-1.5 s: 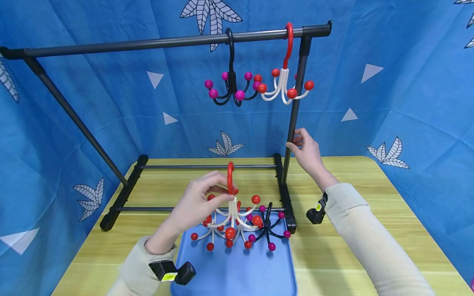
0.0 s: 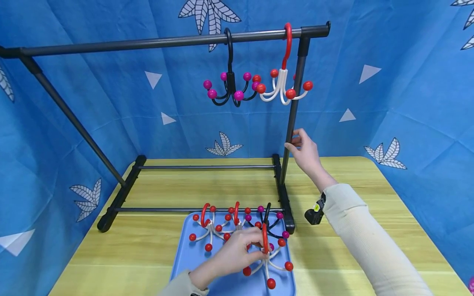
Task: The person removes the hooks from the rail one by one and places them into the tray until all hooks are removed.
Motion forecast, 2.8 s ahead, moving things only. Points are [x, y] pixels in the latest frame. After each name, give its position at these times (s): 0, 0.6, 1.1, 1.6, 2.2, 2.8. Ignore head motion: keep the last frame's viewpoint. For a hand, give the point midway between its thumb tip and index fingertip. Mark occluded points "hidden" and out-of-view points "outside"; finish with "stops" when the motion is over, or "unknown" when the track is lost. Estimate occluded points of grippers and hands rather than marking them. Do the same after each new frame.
left hand: [271, 253] [267, 252] [250, 197] [238, 135] [230, 78] [240, 53]

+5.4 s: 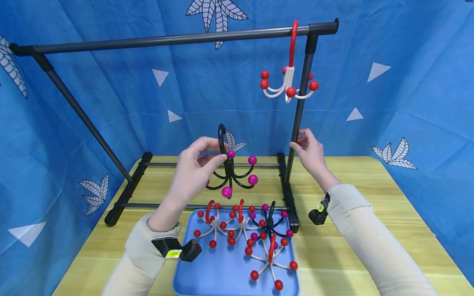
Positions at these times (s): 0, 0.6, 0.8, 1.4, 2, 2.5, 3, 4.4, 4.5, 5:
black multi-prong hanger with magenta balls: hidden [229, 209] [230, 221] [236, 245] [238, 252] [235, 256] stops

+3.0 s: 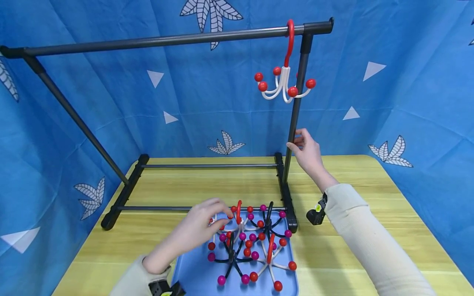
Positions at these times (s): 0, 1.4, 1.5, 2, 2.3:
left hand: [233, 219] [285, 73] [286, 63] [293, 51] [289, 44]

